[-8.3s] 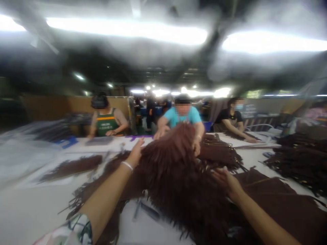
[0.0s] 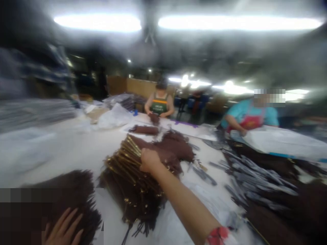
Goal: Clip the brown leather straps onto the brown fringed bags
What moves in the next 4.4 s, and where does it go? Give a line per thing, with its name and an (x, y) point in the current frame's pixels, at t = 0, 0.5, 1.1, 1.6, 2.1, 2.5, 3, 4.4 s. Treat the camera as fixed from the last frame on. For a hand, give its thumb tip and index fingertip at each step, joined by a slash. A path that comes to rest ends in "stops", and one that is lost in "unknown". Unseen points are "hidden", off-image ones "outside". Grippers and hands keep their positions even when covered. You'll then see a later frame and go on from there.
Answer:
handful of brown fringed bags with gold zippers: (143, 153) (152, 153) (155, 150) (157, 145) (96, 157) (31, 185) (55, 175) (56, 191)
small flat stack of brown fringed bags: (54, 208) (54, 208) (54, 208) (54, 208) (54, 208) outside (46, 240) (38, 244)
right hand: (142, 167)/(143, 154) (150, 164)/(150, 152) (152, 154)/(155, 146) (153, 141)/(156, 132) (92, 139)/(99, 130) (33, 163)/(52, 157) (47, 161)/(66, 151) (61, 168)/(78, 163)

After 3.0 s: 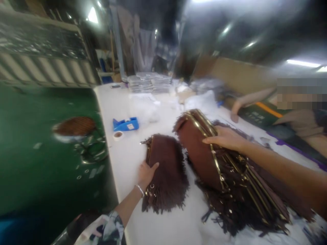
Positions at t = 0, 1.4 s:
handful of brown fringed bags with gold zippers: (202, 150) (215, 166)
left hand: (157, 163)/(146, 161) (162, 170)/(150, 163)
right hand: (205, 139)/(208, 135) (224, 154)/(226, 154)

